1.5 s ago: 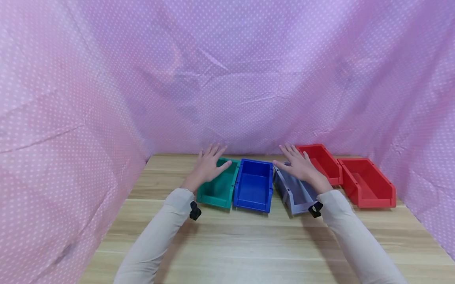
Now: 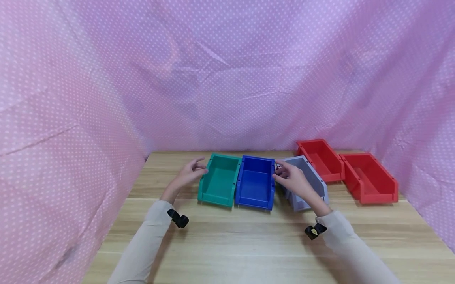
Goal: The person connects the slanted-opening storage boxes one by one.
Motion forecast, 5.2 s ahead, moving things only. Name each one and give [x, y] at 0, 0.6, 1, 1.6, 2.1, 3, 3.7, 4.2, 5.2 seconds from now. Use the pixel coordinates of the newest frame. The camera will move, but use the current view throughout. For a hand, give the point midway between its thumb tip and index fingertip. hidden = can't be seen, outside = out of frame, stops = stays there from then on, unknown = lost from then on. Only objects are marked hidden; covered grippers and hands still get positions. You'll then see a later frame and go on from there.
green storage bin: [220, 180] [216, 181] [211, 184] [208, 183] [209, 183] stops
blue storage bin: [256, 182] [253, 183] [248, 183] [250, 177] [251, 169] [251, 173] stops
left hand: [203, 164] [201, 169] [195, 171] [191, 172] [192, 172] stops
right hand: [273, 170] [267, 171] [262, 171] [265, 165] [263, 158] [263, 160] [263, 161] [262, 160] [260, 158]

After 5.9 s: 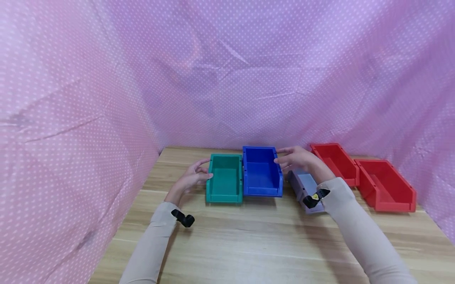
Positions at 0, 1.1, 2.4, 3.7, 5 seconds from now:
blue storage bin: [262, 171] [262, 174] [261, 177] stops
right hand: [275, 156] [242, 165] [240, 169] [239, 173] [240, 173]

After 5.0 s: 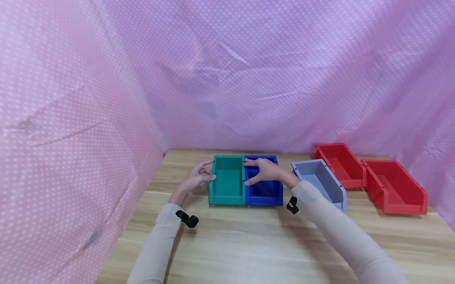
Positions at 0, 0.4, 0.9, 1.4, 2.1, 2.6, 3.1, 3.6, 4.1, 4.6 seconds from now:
gray storage bin: [320, 184] [320, 184] [320, 184] [320, 184] [317, 187] [316, 188] [316, 189] [309, 178] [301, 170] [299, 171]
right hand: [243, 174] [259, 161] [314, 159] [337, 171] [332, 174] [328, 175] [327, 174] [321, 164] [314, 157] [312, 157]

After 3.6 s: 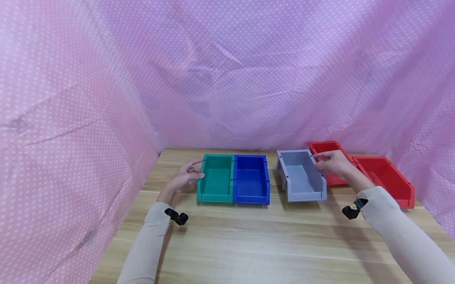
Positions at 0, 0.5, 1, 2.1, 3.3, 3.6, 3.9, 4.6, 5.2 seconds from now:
gray storage bin: [301, 175] [294, 167] [292, 168] [291, 170] [289, 172] stops
right hand: [314, 162] [307, 155] [305, 155] [305, 157] [301, 159] [301, 159] [301, 159] [301, 160] [293, 151]

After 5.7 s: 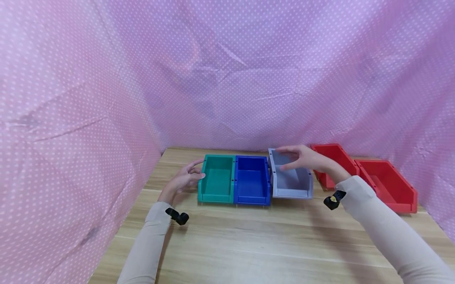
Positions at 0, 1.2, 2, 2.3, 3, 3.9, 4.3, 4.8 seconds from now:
green storage bin: [217, 179] [217, 179] [217, 179] [216, 179] [217, 179] [208, 177] [202, 176] [202, 176]
blue storage bin: [252, 181] [252, 181] [252, 181] [252, 181] [252, 181] [242, 179] [236, 177] [236, 177]
gray storage bin: [291, 174] [290, 175] [290, 178] [289, 179] hidden [276, 180] [271, 179] [271, 178]
left hand: [201, 168] [201, 168] [202, 168] [202, 168] [202, 168] [193, 166] [187, 165] [188, 165]
right hand: [279, 160] [271, 170] [270, 174] [270, 175] unknown

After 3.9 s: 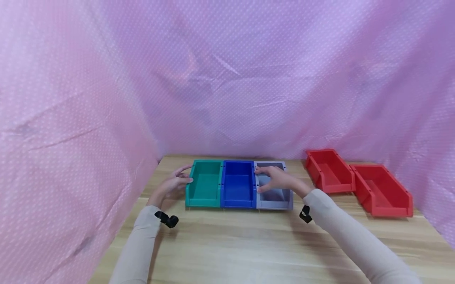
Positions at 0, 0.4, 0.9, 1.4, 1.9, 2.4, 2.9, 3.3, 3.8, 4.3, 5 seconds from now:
red storage bin: [330, 170] [330, 170] [330, 170] [330, 170] [330, 170] [329, 170] [325, 171] [320, 175] [320, 176] [318, 175] [311, 172]
right hand: [254, 183] [249, 182] [278, 162] [326, 149] [341, 154] [342, 158] [339, 162] [335, 167] [334, 166] [332, 163] [324, 158]

